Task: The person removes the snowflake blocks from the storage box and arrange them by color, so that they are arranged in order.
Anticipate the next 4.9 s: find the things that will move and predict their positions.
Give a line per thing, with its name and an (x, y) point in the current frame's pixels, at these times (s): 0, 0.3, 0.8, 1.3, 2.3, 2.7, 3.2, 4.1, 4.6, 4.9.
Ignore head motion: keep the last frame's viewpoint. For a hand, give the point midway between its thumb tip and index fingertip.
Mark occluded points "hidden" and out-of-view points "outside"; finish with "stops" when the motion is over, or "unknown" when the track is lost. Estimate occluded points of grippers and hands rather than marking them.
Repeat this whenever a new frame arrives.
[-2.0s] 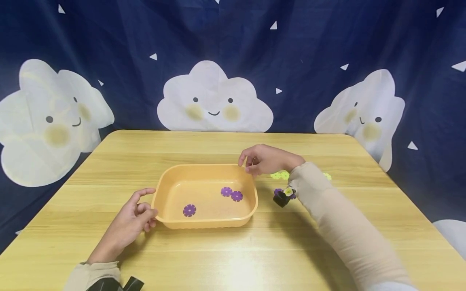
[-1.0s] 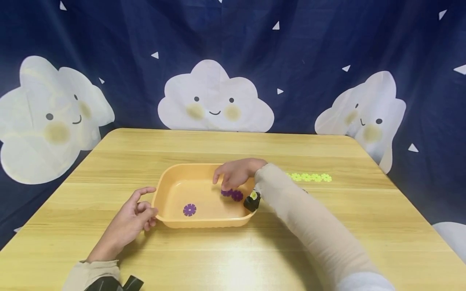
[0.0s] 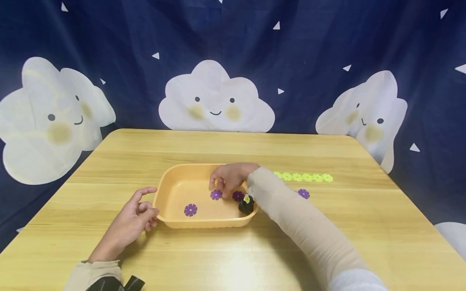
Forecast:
purple snowflake block: (216, 195) (216, 195) (217, 195) (214, 190) (227, 175) (238, 172) (258, 166) (286, 170) (299, 176) (307, 180)
right hand: (216, 194) (216, 196) (220, 197) (213, 191) (222, 178) (235, 175) (256, 170) (284, 175) (298, 179) (305, 183)

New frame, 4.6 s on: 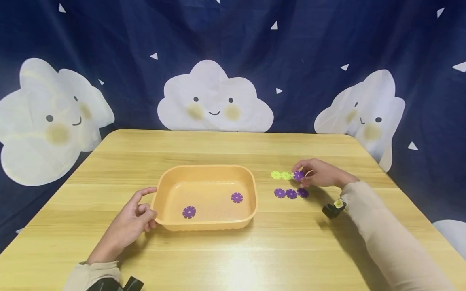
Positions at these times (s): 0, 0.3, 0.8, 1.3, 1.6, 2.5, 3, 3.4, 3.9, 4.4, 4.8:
purple snowflake block: (298, 175) (305, 179) (312, 189) (316, 191) stops
right hand: (297, 179) (304, 182) (313, 189) (315, 193) (314, 194) (299, 178) (280, 172) (264, 170) (248, 174) (229, 180) (212, 189)

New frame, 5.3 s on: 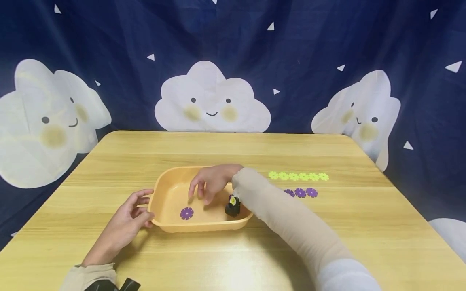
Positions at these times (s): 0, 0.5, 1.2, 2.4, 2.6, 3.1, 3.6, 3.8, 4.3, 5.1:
purple snowflake block: (186, 213) (186, 213) (188, 212) (209, 183) (214, 180) (231, 171) (249, 168) (256, 166) (275, 169) (296, 172)
right hand: (196, 202) (187, 211) (188, 213) (206, 184) (211, 182) (228, 174) (246, 171) (253, 169) (273, 173) (295, 175)

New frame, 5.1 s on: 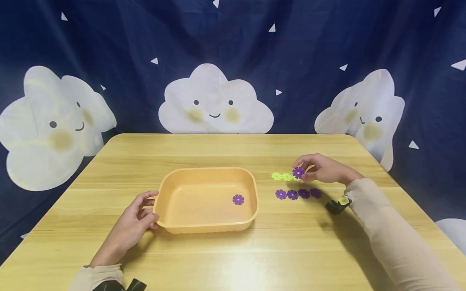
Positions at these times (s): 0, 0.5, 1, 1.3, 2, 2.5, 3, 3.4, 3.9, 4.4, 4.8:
purple snowflake block: (299, 172) (310, 177) (320, 183) (325, 186) (327, 191) stops
right hand: (298, 175) (309, 179) (319, 185) (324, 189) (326, 194) (324, 191) (310, 179) (295, 172) (274, 169) (255, 170) (241, 176)

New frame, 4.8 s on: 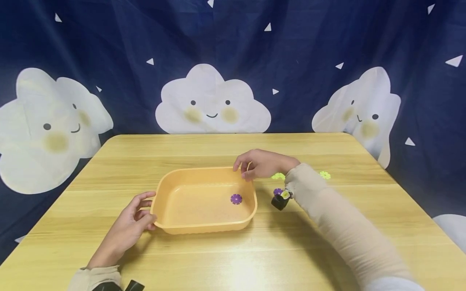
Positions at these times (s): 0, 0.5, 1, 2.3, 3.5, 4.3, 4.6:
purple snowflake block: (236, 199) (236, 199) (216, 198) (216, 200) (238, 174) (279, 170) (295, 173)
right hand: (238, 176) (221, 192) (207, 195) (217, 202) (234, 176) (278, 174) (293, 177)

